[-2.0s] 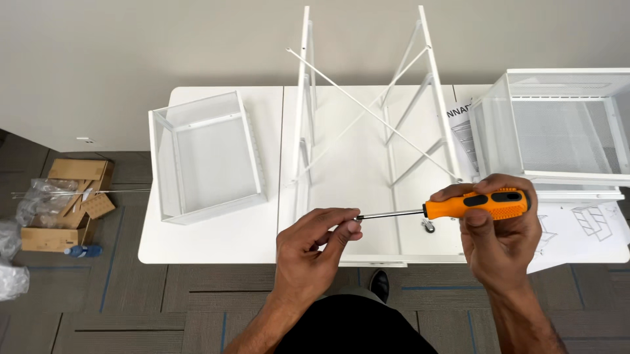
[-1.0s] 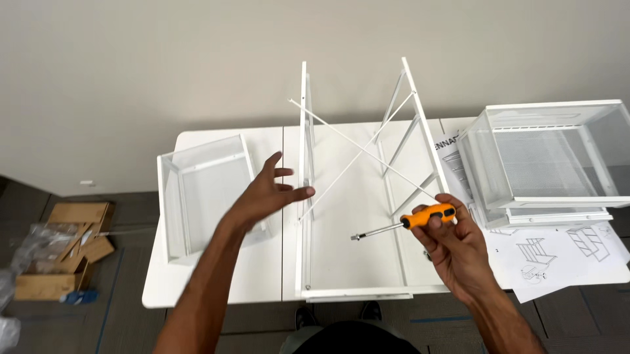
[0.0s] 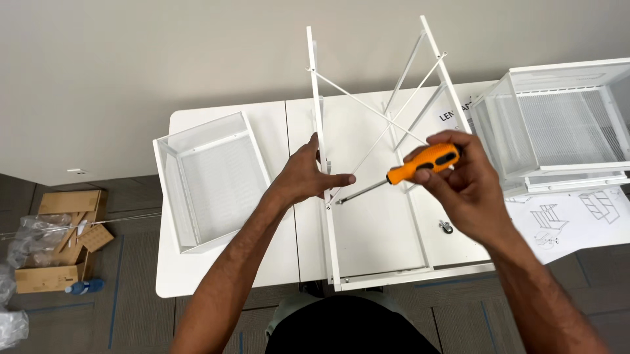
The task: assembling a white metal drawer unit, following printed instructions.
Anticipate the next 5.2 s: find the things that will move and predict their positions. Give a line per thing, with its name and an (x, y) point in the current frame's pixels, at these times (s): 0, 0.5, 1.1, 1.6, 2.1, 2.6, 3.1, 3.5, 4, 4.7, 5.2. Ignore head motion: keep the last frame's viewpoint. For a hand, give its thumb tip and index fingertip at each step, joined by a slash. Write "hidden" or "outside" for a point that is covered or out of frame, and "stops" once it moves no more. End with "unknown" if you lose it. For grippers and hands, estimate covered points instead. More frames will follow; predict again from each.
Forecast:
orange and black screwdriver: (408, 170) (360, 171) (354, 172) (333, 189) (328, 189) (336, 191) (331, 187) (327, 183) (331, 199) (335, 206) (328, 192)
small silver screw: (339, 203) (327, 206) (326, 207) (327, 206) (327, 207) (328, 207) (327, 209) (326, 211) hidden hidden hidden
left hand: (354, 181)/(323, 142) (353, 183)/(334, 152) (350, 182)/(323, 160) (331, 187)/(320, 145) (334, 182)/(312, 135) (335, 180)/(324, 163) (336, 184)/(323, 159) (323, 165)/(316, 138) (323, 207)/(322, 209) (318, 203)/(334, 202) (322, 201)/(323, 204)
right hand: (421, 173)/(431, 137) (366, 176)/(354, 153) (358, 179)/(344, 160) (344, 192)/(321, 183) (340, 195)/(315, 182) (341, 198)/(329, 186) (316, 206)/(350, 176) (302, 190)/(353, 175) (321, 208)/(291, 186) (332, 224)/(297, 204) (302, 220)/(363, 188)

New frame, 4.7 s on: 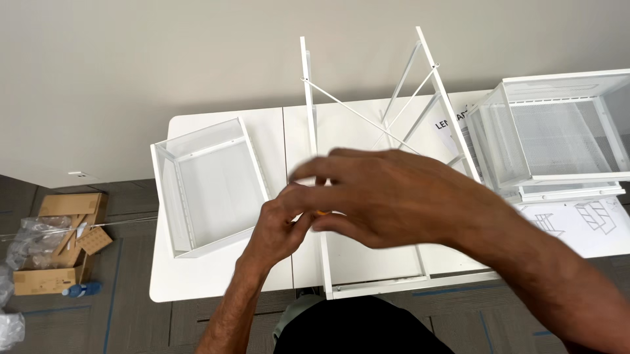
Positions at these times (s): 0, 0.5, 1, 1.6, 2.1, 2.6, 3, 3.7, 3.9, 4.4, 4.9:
orange and black screwdriver: (321, 211) (317, 198) (326, 186) (318, 195) (322, 210) (321, 198) (319, 192) (322, 195) (320, 188) (324, 194) (324, 188)
left hand: (309, 209)/(325, 208) (313, 207)/(314, 210) (331, 217)/(329, 200) (326, 222)/(303, 176) (311, 210)/(313, 195) (310, 214)/(300, 175) (322, 215)/(306, 169) (318, 206)/(321, 198) (314, 208)/(315, 190) (318, 210)/(313, 186) (318, 208)/(310, 182)
right hand: (318, 229)/(284, 208) (290, 224)/(352, 194) (307, 204)/(355, 184) (308, 206)/(352, 195) (355, 204)/(301, 214) (304, 221)/(288, 176) (314, 208)/(342, 189) (344, 192)/(341, 194) (316, 206)/(344, 184) (330, 201)/(339, 194) (310, 208)/(349, 187)

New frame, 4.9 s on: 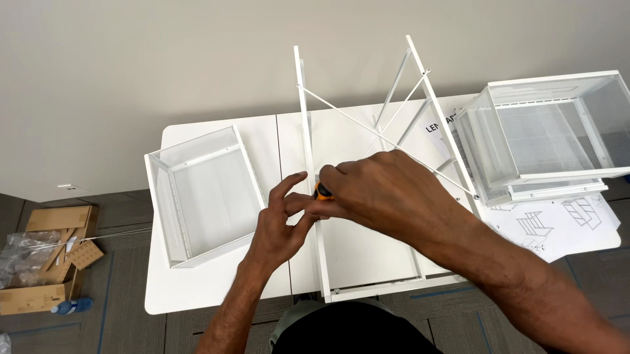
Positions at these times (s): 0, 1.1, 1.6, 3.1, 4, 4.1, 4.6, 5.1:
orange and black screwdriver: (322, 192) (354, 187) (461, 186) (570, 230) (555, 236) (549, 237) (536, 217) (499, 167)
small silver screw: hidden hidden hidden (495, 219) (534, 237) (543, 241) (503, 220) (439, 177)
left hand: (316, 212)/(308, 186) (322, 222)/(297, 182) (319, 246)/(289, 217) (488, 223)/(490, 219) (539, 244)/(535, 232) (553, 250)/(546, 236) (592, 304)/(574, 268) (283, 135)/(271, 133)
right hand: (309, 211)/(346, 189) (366, 196)/(350, 168) (490, 179)/(476, 175) (585, 236)/(576, 229) (576, 237)/(568, 231) (575, 238)/(561, 231) (562, 217)/(544, 208) (528, 165)/(514, 153)

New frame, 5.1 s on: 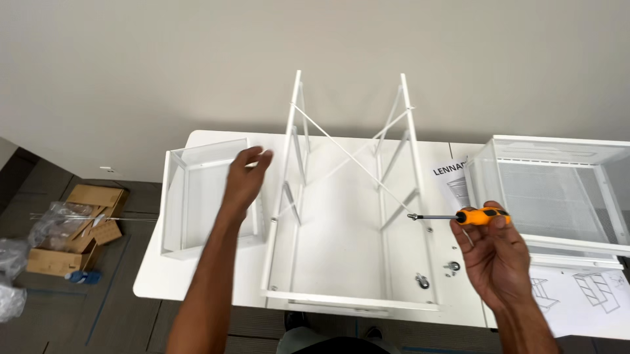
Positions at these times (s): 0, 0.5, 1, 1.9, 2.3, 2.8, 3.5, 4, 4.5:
orange and black screwdriver: (471, 216) (411, 183) (368, 81) (300, 54) (293, 63) (288, 65) (283, 66) (283, 64) (282, 73)
small silver screw: (411, 216) (352, 181) (309, 95) (271, 81) (274, 91) (273, 94) (275, 96) (278, 98) (282, 102)
left hand: (269, 152)/(263, 149) (303, 111)/(299, 121) (302, 112)/(302, 123) (302, 113)/(297, 122) (301, 114)/(296, 122) (302, 114)/(298, 121) (303, 115)/(299, 122) (302, 114)/(299, 122) (302, 113)/(293, 121)
right hand: (497, 219)/(487, 206) (433, 180)/(430, 172) (384, 72)/(391, 64) (299, 50)/(310, 38) (288, 63)/(296, 48) (284, 67)/(289, 52) (279, 67)/(283, 52) (277, 63)/(284, 50) (255, 56)/(292, 56)

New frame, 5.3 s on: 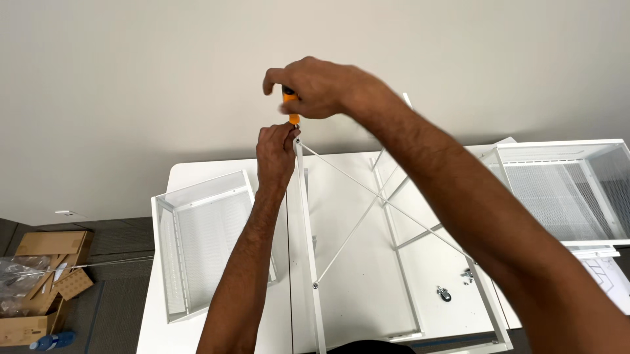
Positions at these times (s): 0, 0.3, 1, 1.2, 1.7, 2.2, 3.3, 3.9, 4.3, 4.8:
orange and black screwdriver: (292, 110) (296, 110) (300, 111) (302, 117) (297, 112) (306, 113) (302, 114) (296, 111) (304, 117) (301, 113)
left hand: (293, 130)/(295, 129) (301, 132)/(297, 130) (292, 142)/(282, 131) (318, 151)/(300, 154) stops
right hand: (283, 108)/(272, 95) (281, 105)/(307, 97) (286, 100)/(317, 98) (278, 96)/(319, 94) (306, 102)/(287, 100) (289, 91)/(314, 94) (303, 106)/(299, 105) (299, 99)/(285, 97) (281, 92)/(323, 98) (298, 102)/(305, 104)

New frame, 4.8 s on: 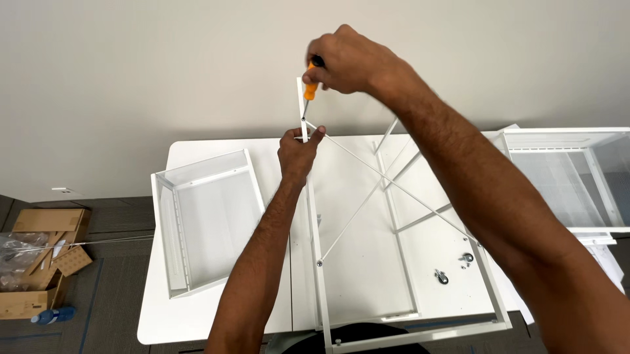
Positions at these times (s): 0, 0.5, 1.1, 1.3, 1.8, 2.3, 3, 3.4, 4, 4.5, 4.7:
orange and black screwdriver: (311, 87) (313, 86) (322, 90) (385, 75) (550, 246) (549, 303) (572, 307) outside outside (548, 267) (543, 262)
small silver screw: hidden hidden hidden hidden hidden (472, 268) (528, 280) (585, 293) (598, 297) (612, 295) (518, 254)
left hand: (322, 125)/(310, 134) (324, 127)/(311, 134) (322, 128)/(311, 134) (301, 141)/(294, 135) (312, 341)/(318, 329) (452, 272)/(450, 268) (469, 274)/(469, 271) (578, 296)/(569, 285) (591, 299)/(585, 289) (611, 301)/(606, 286) (624, 306)/(609, 274)
right hand: (308, 75)/(315, 77) (307, 71)/(305, 75) (309, 60)/(343, 93) (406, 38)/(411, 87) (571, 260)/(567, 254) (565, 309)/(558, 300) (596, 315)/(585, 305) outside outside (573, 270)/(550, 256) (565, 267)/(546, 255)

